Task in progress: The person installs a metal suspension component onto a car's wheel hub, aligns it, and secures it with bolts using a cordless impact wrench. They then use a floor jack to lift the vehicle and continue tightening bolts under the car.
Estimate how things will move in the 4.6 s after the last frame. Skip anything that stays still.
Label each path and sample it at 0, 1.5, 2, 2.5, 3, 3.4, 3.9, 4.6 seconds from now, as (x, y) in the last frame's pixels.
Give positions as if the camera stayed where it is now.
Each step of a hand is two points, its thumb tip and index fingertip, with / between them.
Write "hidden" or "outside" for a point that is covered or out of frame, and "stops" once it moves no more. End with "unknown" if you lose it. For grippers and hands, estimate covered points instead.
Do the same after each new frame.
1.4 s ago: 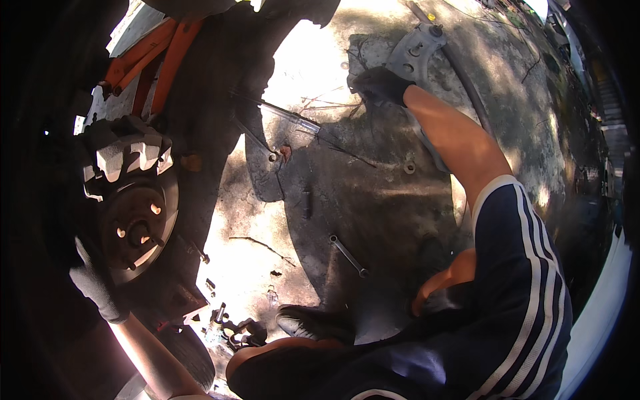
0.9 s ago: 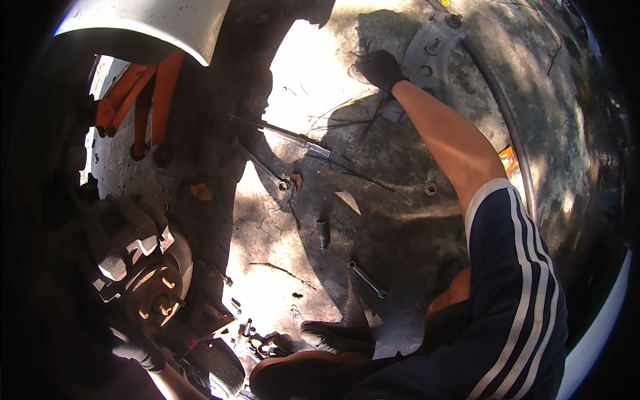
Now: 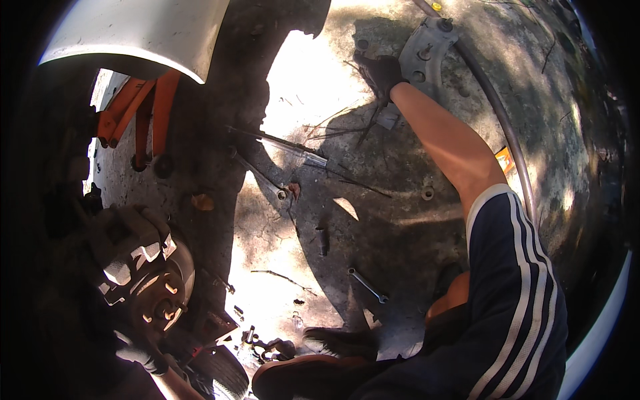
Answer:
short combination wrench: (368, 285) (381, 282) (319, 218) (313, 307) (246, 331) hidden hidden (262, 324)
dark deep socket: (322, 241) (322, 241) (331, 226) (283, 289) (253, 327) (286, 326) stops
long chrome torque wrench: (283, 146) (283, 146) (283, 146) (283, 146) (283, 146) (290, 145) (285, 173) (251, 264)
long slim ring spanner: (260, 175) (260, 175) (260, 175) (260, 175) (277, 171) (288, 169) (300, 166) (269, 256)
small metal socket: (427, 193) (427, 193) (357, 265) (297, 316) hidden hidden hidden hidden
left hand: (113, 305)/(103, 310) (367, 278)/(372, 265) (328, 230)/(313, 222) (286, 299)/(289, 295) (249, 332)/(251, 329) (234, 290)/(218, 286) (221, 271)/(215, 267) (205, 306)/(195, 304)
right hand: (351, 64)/(364, 76) (439, 184)/(437, 170) (442, 179)/(437, 169) (309, 310)/(296, 306) (310, 157)/(301, 124) (300, 149)/(310, 122) (299, 162)/(300, 147) (288, 259)/(286, 252)

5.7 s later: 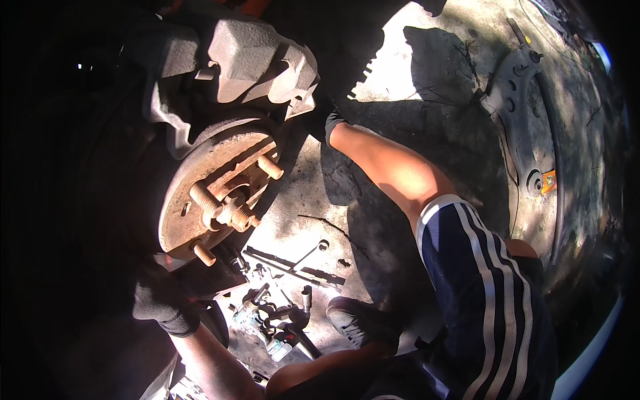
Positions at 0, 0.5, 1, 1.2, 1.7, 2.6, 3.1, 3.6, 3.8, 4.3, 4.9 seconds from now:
grey metal control arm: (517, 110) (517, 110) (517, 110) (517, 110) (498, 105) (450, 116) (386, 195) (383, 207) (379, 207) (277, 289) (222, 295)
left hand: (150, 253)/(147, 256) (177, 215)/(177, 206) (155, 198)/(155, 181) (146, 203)/(144, 185) (140, 201)/(138, 182) (170, 208)/(142, 198) (390, 265)/(404, 242) (373, 272)/(379, 255) (363, 273)/(371, 265) (261, 336)/(272, 320) (206, 326)/(214, 322)
right hand: (300, 118)/(299, 107) (343, 146)/(348, 141) (356, 210)/(351, 198) (492, 147)/(495, 130) (503, 152)/(508, 163) (501, 156)/(502, 150) (427, 234)/(424, 235) (436, 162)/(420, 169) (409, 169)/(394, 170) (297, 275)/(290, 272) (231, 253)/(224, 245)

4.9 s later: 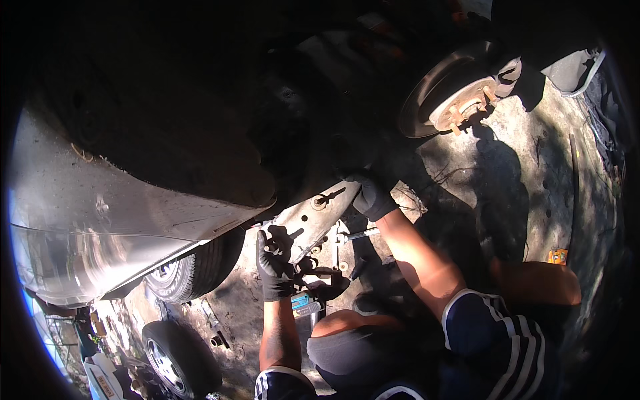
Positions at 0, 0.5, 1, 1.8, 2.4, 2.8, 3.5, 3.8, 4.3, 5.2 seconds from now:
grey metal control arm: (325, 202) (341, 189) (334, 188) (328, 184) (301, 213) (297, 215) (292, 215) (290, 215) (290, 219) (296, 214)
small sledge hammer: (325, 301) (325, 301) (325, 301) (325, 301) (325, 301) (325, 301) (308, 286) (323, 293) (402, 181) (380, 182)
left hand: (259, 232)/(274, 232) (264, 222)/(279, 230) (260, 228)/(270, 229) (284, 216)/(271, 206) (308, 182)/(306, 169) (299, 184)/(312, 166) (295, 182)/(306, 162) (295, 182)/(303, 166) (315, 178)/(299, 166) (334, 172)/(319, 157)
right hand: (350, 176)/(345, 168) (359, 139)/(346, 126) (349, 137)/(333, 132) (345, 127)/(332, 123) (366, 127)/(352, 124) (333, 285)/(328, 280) (336, 291)/(337, 290) (340, 268)/(341, 271) (379, 183)/(377, 184) (355, 195)/(361, 198)

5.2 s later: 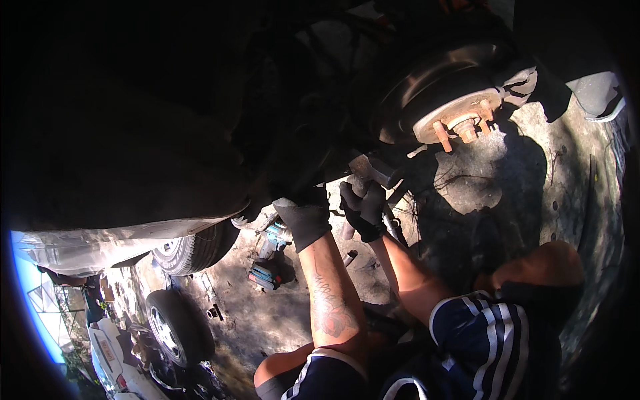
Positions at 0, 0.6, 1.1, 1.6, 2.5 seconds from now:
grey metal control arm: (265, 215) (267, 217) (283, 203) (283, 204) (284, 214)
small sledge hammer: (374, 178) (365, 179) (393, 183) (380, 182) (398, 158)
left hand: (320, 168)/(305, 151) (316, 168)/(296, 155) (329, 156)/(313, 142) (331, 153)/(320, 140) (286, 174)/(301, 152)
right hand: (346, 189)/(350, 194) (335, 194)/(340, 188) (356, 193)/(359, 194) (352, 194)/(355, 191) (393, 165)/(398, 158)

